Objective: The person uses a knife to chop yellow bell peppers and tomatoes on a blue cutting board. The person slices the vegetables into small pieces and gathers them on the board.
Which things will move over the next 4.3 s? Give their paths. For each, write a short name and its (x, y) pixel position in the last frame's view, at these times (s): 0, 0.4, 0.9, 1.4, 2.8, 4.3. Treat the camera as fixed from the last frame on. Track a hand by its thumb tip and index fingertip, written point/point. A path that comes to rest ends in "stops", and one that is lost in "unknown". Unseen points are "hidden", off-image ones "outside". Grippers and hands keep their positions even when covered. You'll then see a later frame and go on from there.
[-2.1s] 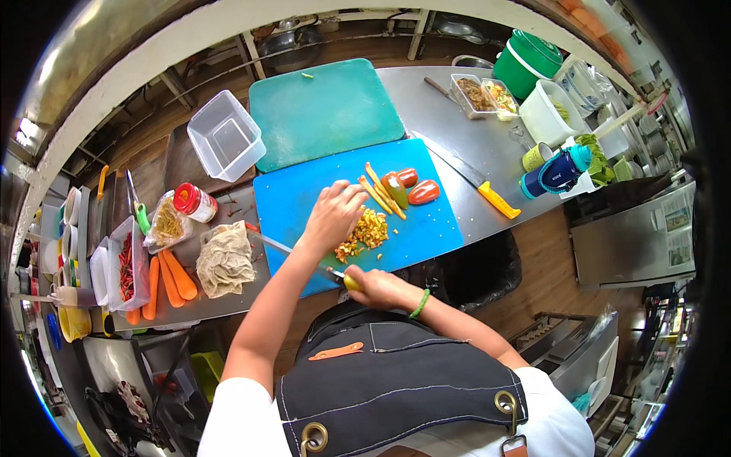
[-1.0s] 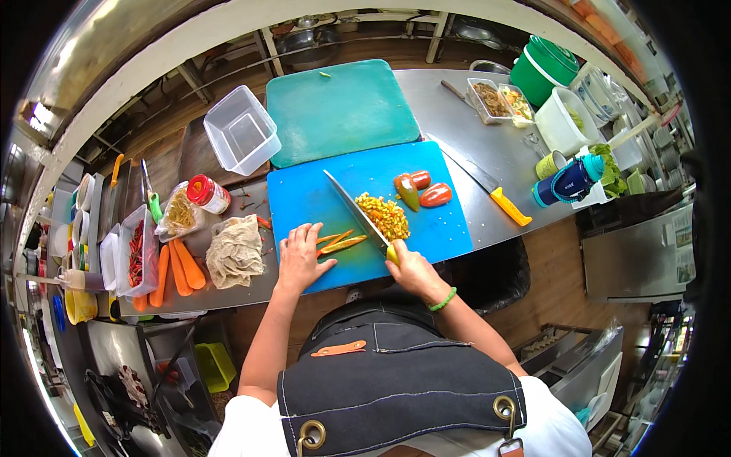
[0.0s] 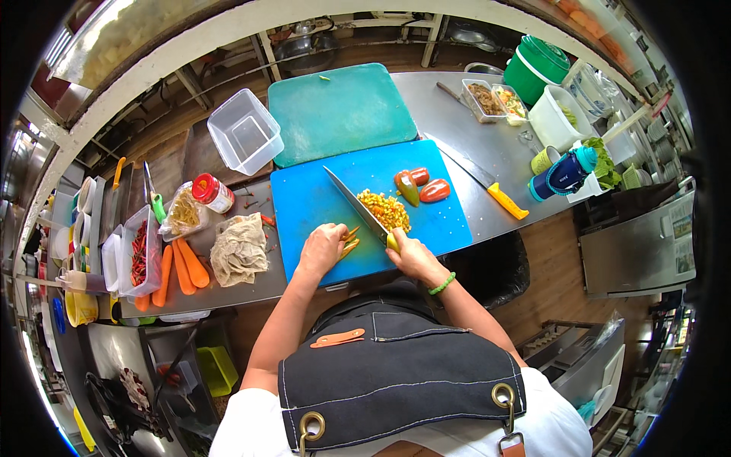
chef's knife with yellow handle: (362, 210) (354, 219) (347, 221) (336, 215) (342, 212) (335, 215)
right hand: (387, 250)/(395, 238) (382, 258)/(390, 245) (380, 257)/(386, 243) (367, 248)/(373, 236) (375, 247)/(379, 232) (365, 254)/(370, 241)

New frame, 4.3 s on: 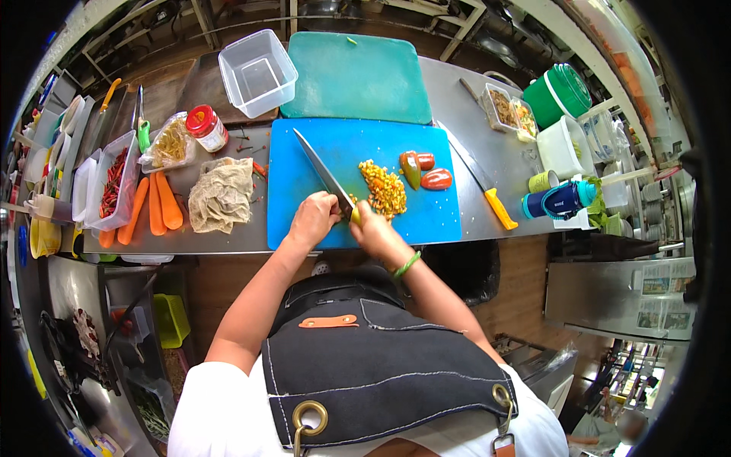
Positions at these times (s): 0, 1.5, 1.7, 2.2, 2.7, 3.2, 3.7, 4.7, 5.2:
chef's knife with yellow handle: (330, 179) (330, 183) (321, 170) (318, 169) (324, 171) (328, 191) (333, 195) (342, 191) (334, 195)
right hand: (352, 226)/(360, 214) (360, 229)/(368, 216) (347, 216)/(356, 205) (345, 214)/(353, 203) (347, 214)/(356, 203) (357, 240)/(366, 228) (361, 242)/(369, 227) (367, 241)/(377, 229) (362, 242)/(369, 228)

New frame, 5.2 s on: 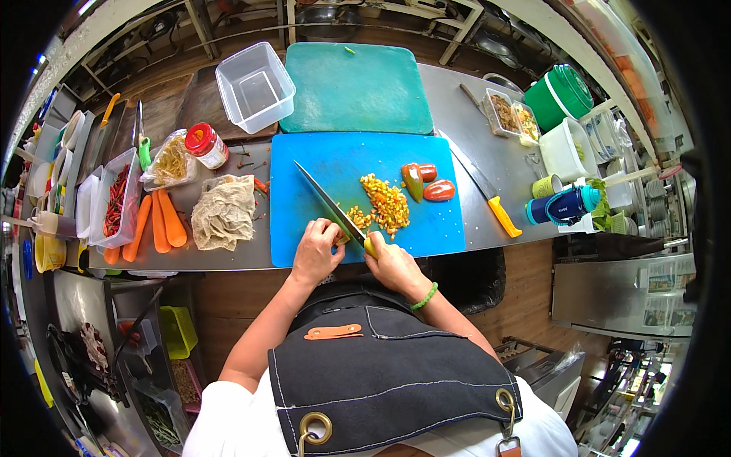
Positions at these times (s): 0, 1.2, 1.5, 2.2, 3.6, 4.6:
chef's knife with yellow handle: (337, 209) (337, 189) (330, 198) (327, 200) (309, 191) (305, 195)
bunch of yellow pepper strips: (342, 238) (351, 232) (348, 231) (346, 233) (332, 230) (329, 230)
right hand: (366, 256)/(373, 242) (362, 235)/(371, 223) (362, 246)/(370, 234) (356, 243)/(363, 227) (340, 231)/(348, 220) (339, 237)/(346, 225)

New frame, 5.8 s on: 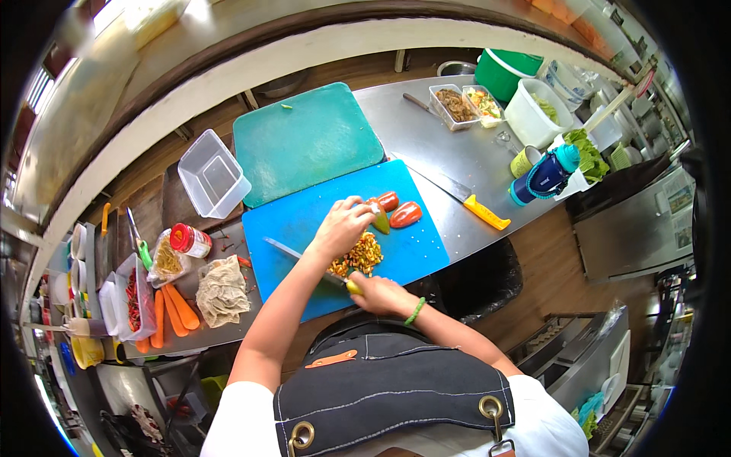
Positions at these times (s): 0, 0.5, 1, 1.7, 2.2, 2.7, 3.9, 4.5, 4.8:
chef's knife with yellow handle: (316, 266) (329, 256) (332, 248) (323, 268) (296, 249) (305, 266) (290, 258) (305, 276) (294, 252)
green-yellow vegetable wedge: (378, 216) (366, 214) (318, 267) (323, 268) (322, 276) (324, 275) (321, 278) (319, 268) (320, 271)
left hand: (366, 225)/(372, 219) (355, 222)/(358, 215) (309, 279)/(316, 269) (319, 281)/(321, 274) (318, 291)/(321, 279) (319, 291)/(320, 281) stops
right hand: (354, 297)/(359, 284) (360, 287)/(364, 277) (364, 281)/(370, 269) (373, 290)/(374, 284) (339, 274)/(341, 263) (349, 290)/(350, 279) (328, 281)/(331, 266) (348, 300)/(350, 289) (330, 275)/(332, 260)

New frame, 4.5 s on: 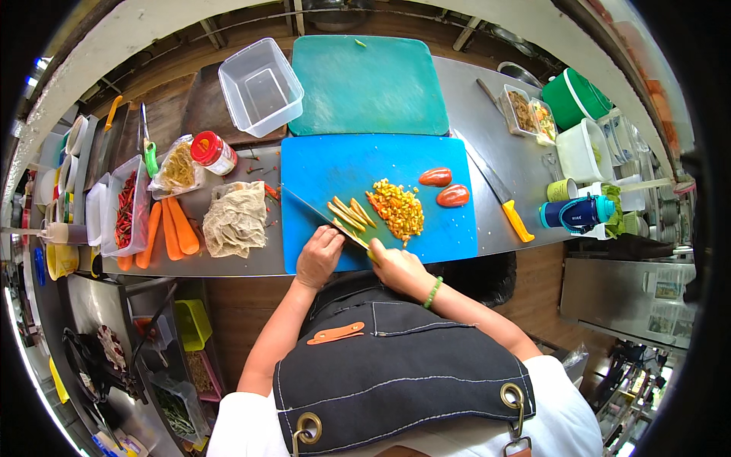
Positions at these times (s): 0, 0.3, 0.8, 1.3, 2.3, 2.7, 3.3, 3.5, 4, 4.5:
chef's knife with yellow handle: (332, 224) (328, 195) (376, 202) (369, 199) (333, 189) (332, 191) (333, 198) (337, 204) (353, 198) (337, 188)
green-yellow vegetable wedge: (351, 219) (352, 224) (357, 222) (352, 225) (356, 227) (355, 228) (354, 228) (355, 235) (362, 225) (360, 225)
left hand: (341, 244)/(342, 238) (344, 243)/(343, 237) (357, 237)/(353, 208) (360, 240)/(346, 204) (354, 238)/(352, 231) (354, 238)/(352, 232) (352, 239)/(351, 231) (354, 240)/(352, 233) (363, 231)/(359, 222) (359, 234)/(358, 229)
right hand: (370, 261)/(376, 250) (360, 230)/(364, 214) (395, 246)/(403, 234) (391, 246)/(399, 233) (367, 230)/(374, 218) (367, 234)/(374, 222) (366, 237)/(372, 224) (367, 247)/(375, 233) (387, 242)/(394, 231) (371, 230)/(378, 218)

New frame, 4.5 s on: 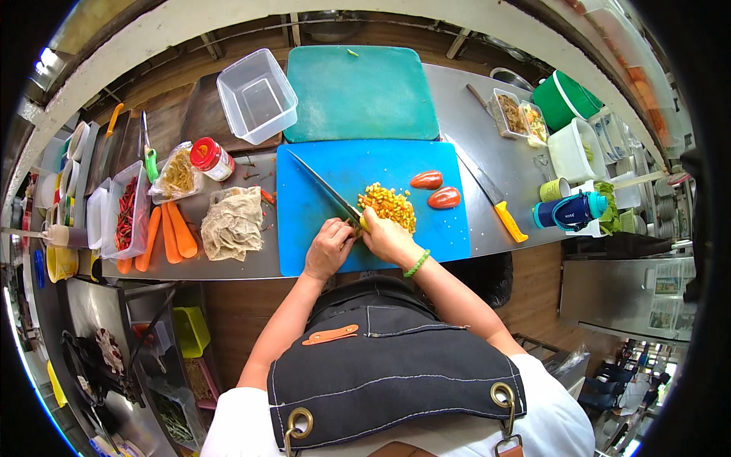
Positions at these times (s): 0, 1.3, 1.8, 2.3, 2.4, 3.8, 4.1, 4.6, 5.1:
chef's knife with yellow handle: (331, 193) (341, 215) (336, 212) (334, 207) (336, 215) (339, 197) (337, 213) (329, 208) (327, 211)
right hand: (365, 234)/(372, 222) (377, 257)/(384, 248) (367, 253)/(374, 241) (369, 249)/(377, 238) (370, 256)/(378, 246) (367, 242)/(375, 230) (370, 255)/(378, 245) (361, 251)/(368, 240) (362, 253)/(370, 243)

